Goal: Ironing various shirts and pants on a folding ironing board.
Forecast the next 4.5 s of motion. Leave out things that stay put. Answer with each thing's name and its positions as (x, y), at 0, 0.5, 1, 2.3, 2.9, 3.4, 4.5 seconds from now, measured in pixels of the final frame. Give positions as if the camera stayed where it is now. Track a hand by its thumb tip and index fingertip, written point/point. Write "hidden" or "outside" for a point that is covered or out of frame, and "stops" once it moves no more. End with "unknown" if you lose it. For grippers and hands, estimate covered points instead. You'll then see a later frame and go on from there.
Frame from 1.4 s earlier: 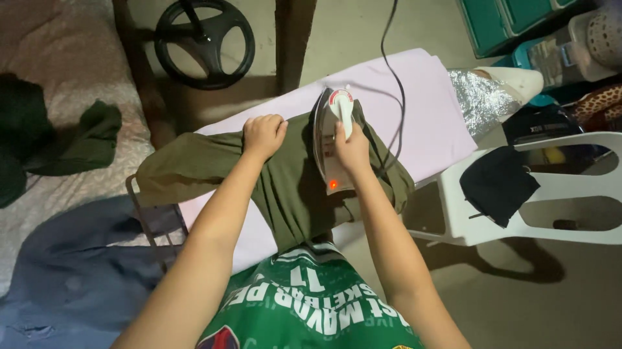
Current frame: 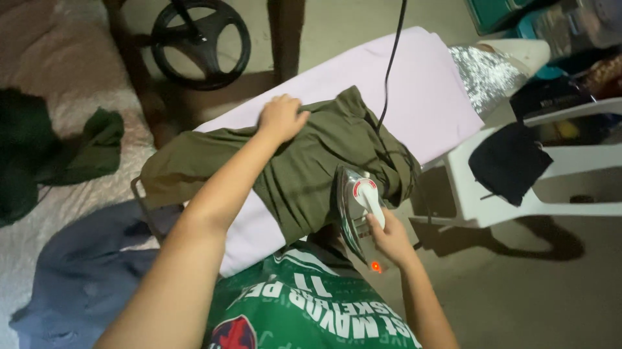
steam iron with white handle: (362, 215) (360, 225) (339, 171) (411, 224) (417, 124) (411, 121) (381, 71)
olive green garment: (296, 170) (309, 179) (292, 178) (303, 177) (306, 187) (311, 183) (237, 222)
left hand: (305, 113)/(295, 107) (347, 107)/(338, 99) (346, 93)/(335, 99) (339, 101)/(333, 103) (329, 114)/(321, 115) (326, 114)/(321, 112) (183, 272)/(187, 263)
right hand: (367, 216)/(367, 220) (363, 229)/(369, 216) (339, 170)/(344, 173) (419, 228)/(414, 228) (422, 112)/(426, 108) (412, 71)/(400, 76) (312, 160)/(305, 169)

